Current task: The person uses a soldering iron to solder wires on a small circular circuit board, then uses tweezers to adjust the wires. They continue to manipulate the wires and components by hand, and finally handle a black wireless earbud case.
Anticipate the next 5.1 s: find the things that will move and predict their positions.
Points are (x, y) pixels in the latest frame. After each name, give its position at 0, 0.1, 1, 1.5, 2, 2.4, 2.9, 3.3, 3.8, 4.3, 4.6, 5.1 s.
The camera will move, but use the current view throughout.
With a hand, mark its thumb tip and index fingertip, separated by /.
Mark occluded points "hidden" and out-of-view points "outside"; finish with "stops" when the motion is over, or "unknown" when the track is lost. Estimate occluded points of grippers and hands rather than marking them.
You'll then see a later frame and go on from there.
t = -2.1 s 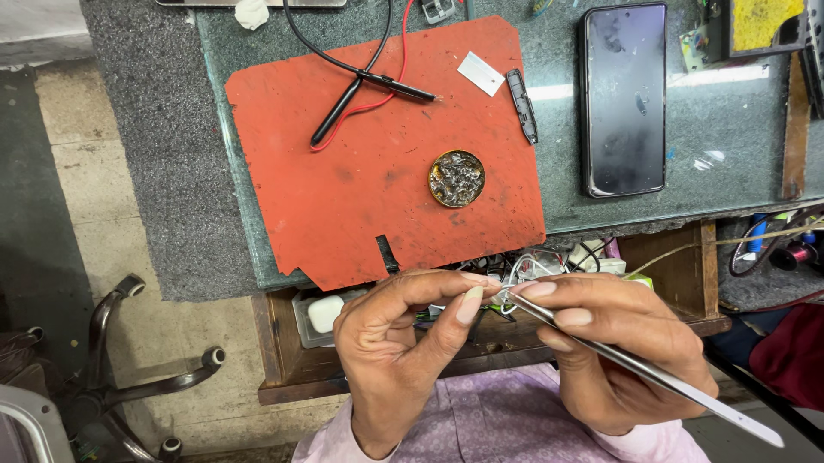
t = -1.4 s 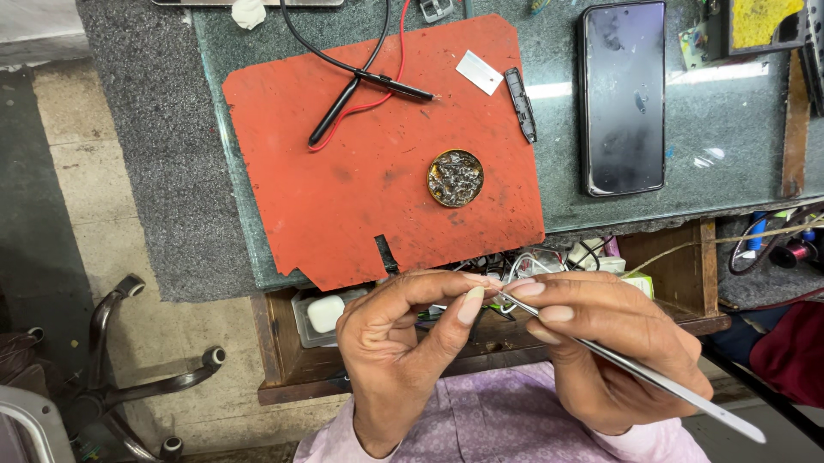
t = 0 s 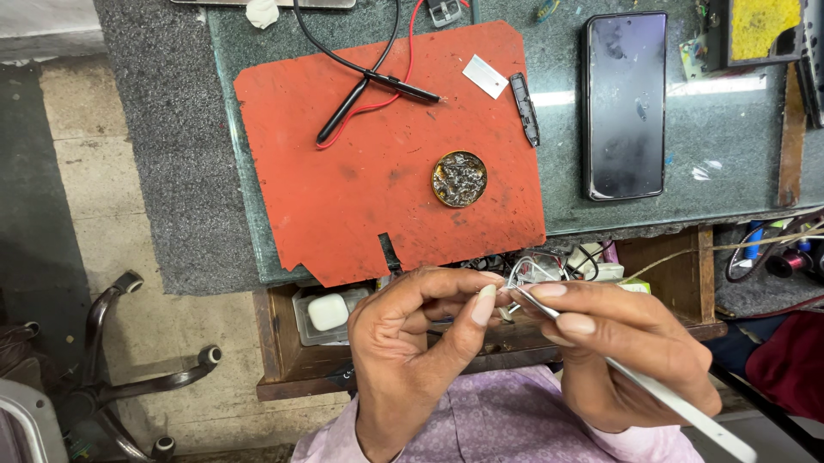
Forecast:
metal tweezers: (628, 372) (643, 373) (633, 361) (630, 359) (621, 365) (621, 371) (612, 372) (609, 369) (625, 363) (618, 364) (619, 362) (637, 362)
left hand: (484, 304)/(488, 281) (486, 304)/(488, 279) (492, 304)/(491, 279) (489, 302)/(488, 277) (487, 298)/(487, 275) (478, 296)/(482, 274) (470, 291)/(481, 275) (471, 290)/(483, 274) (472, 290)/(483, 275) (480, 293)/(485, 275) (484, 294)/(486, 274) (496, 294)/(487, 270)
right hand: (554, 314)/(578, 308) (554, 318)/(585, 306) (541, 317)/(576, 297) (539, 316)/(572, 295) (534, 313)/(565, 295) (535, 313)/(563, 299) (529, 313)/(555, 301) (525, 316)/(553, 303) (541, 311)/(577, 300) (540, 308)/(568, 303) (539, 309)/(567, 301) (548, 312)/(584, 297)

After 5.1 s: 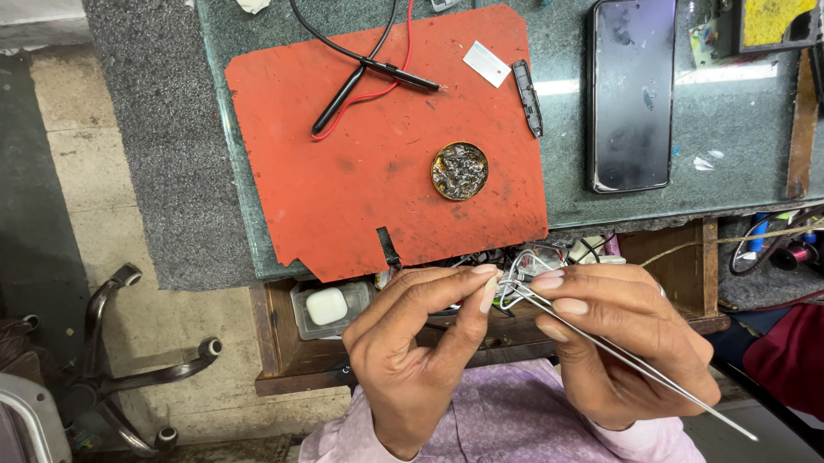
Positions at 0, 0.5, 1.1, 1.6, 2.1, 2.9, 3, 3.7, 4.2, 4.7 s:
metal tweezers: (631, 360) (610, 366) (607, 386) (611, 391) (611, 390) (625, 371) (642, 357) (608, 357) (594, 356) (587, 362)
thin red earphone wire with black earbud: (500, 275) (498, 275) (491, 279) (479, 296) (479, 289) (488, 294) (492, 290) (495, 274) stops
left hand: (489, 290)/(479, 265) (484, 291)/(478, 267) (473, 301)/(478, 267) (488, 309)/(490, 293) (477, 311)/(485, 286) (478, 305)/(477, 290) (482, 301)/(476, 285) (481, 288)/(483, 275) stops
right hand: (541, 308)/(578, 293) (528, 310)/(559, 303) (523, 312)/(544, 308) (528, 314)/(541, 309) (524, 314)/(537, 309) (533, 302)/(565, 298) (542, 299)/(577, 288) (520, 308)/(550, 292) (512, 307)/(541, 290) (520, 305)/(530, 294)

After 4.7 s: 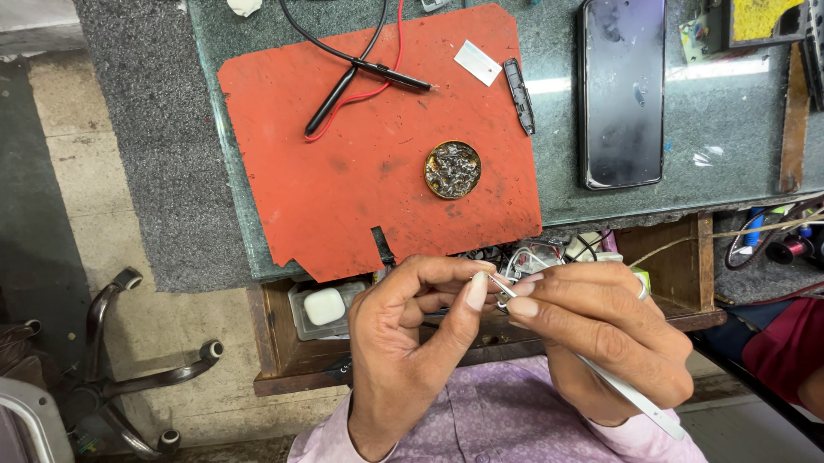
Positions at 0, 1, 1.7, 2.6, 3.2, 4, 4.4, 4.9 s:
metal tweezers: (590, 363) (619, 288) (596, 284) (601, 296) (604, 293) (723, 192) (652, 21) hidden
small silver razor blade: (478, 62) (478, 62) (478, 62) (478, 62) (478, 62) (478, 62) (478, 62) (618, 0)
thin red earphone wire with black earbud: (489, 273) (502, 278) (497, 302) (501, 313) (496, 314) (477, 294) (398, 299) (381, 310)
left hand: (478, 289)/(482, 272) (489, 290)/(492, 279) (510, 307)/(503, 299) (521, 319)/(512, 299) (518, 314)/(511, 295) (465, 302)/(467, 286) (390, 310)/(391, 294) (353, 306)/(351, 295)
right hand: (522, 304)/(530, 294) (549, 271)/(562, 263) (540, 266)/(573, 279) (538, 283)/(580, 291) (549, 280)/(585, 295) (644, 143)/(653, 111) (601, 71)/(659, 23) (660, 12)/outside

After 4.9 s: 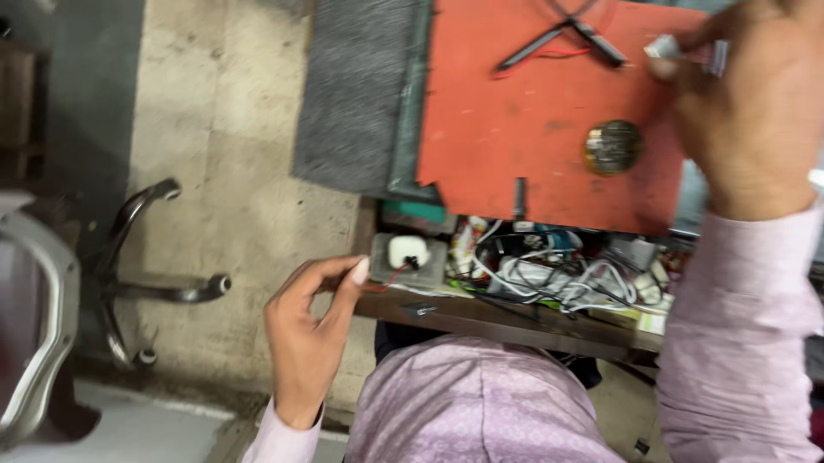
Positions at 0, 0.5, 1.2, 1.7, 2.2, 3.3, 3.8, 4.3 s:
small silver razor blade: (662, 48) (526, 143) (377, 246) (373, 251) (373, 250) (370, 250) stops
thin red earphone wire with black earbud: (384, 282) (370, 285) (363, 292) (365, 290) (366, 290) (368, 289) (343, 277) (342, 275)

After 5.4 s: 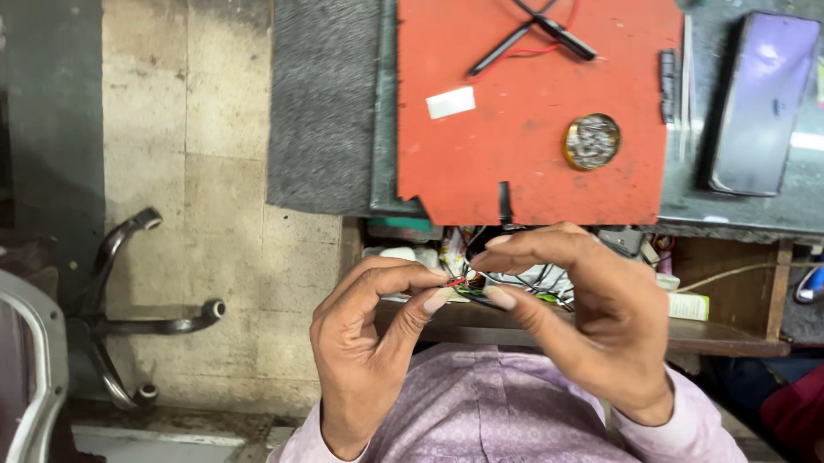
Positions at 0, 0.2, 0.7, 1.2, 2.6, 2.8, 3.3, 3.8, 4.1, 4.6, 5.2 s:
thin red earphone wire with black earbud: (456, 282) (467, 281) (475, 277) (477, 276) (491, 275) (487, 277) (493, 283) (493, 282) (499, 286) (513, 303) (521, 311)
left hand: (440, 295)/(436, 279) (451, 291)/(447, 275) (458, 286)/(454, 273) (461, 287)/(454, 270) (471, 286)/(467, 273) (470, 287)/(467, 274) (474, 289)/(472, 276) (476, 287)/(472, 273) (480, 292)/(477, 278) (496, 317)/(501, 294) (500, 321)/(491, 306)
right hand: (500, 289)/(502, 242) (505, 295)/(511, 248) (512, 287)/(534, 245) (507, 296)/(539, 239) (523, 286)/(576, 245) (538, 284)/(586, 250) (519, 294)/(554, 263) (514, 299)/(559, 265) (527, 290)/(572, 266) (573, 278)/(620, 286) (591, 286)/(649, 302)

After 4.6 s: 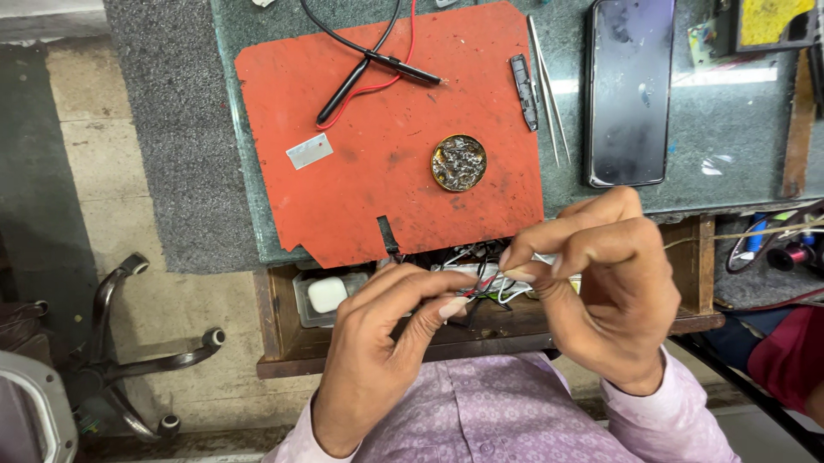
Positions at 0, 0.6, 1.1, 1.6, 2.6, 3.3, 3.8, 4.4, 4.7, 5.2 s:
thin red earphone wire with black earbud: (472, 291) (483, 297) (488, 298) (489, 295) (466, 296) (484, 297) (464, 295) (462, 295) (476, 279) (396, 249)
left hand: (459, 306)/(463, 281) (465, 309)/(455, 295) (469, 309)/(463, 296) (471, 305)/(465, 290) (454, 298)/(444, 290) (460, 309)/(467, 289) (462, 308)/(459, 287) (470, 309)/(463, 279) (459, 293)/(462, 269) (409, 248)/(400, 233)
right hand: (530, 256)/(572, 261) (551, 261)/(603, 273) (548, 268)/(605, 282) (543, 267)/(601, 285) (570, 264)/(605, 283) (528, 277)/(590, 288) (521, 275)/(587, 294) (518, 268)/(574, 289) (607, 217)/(667, 233) outside

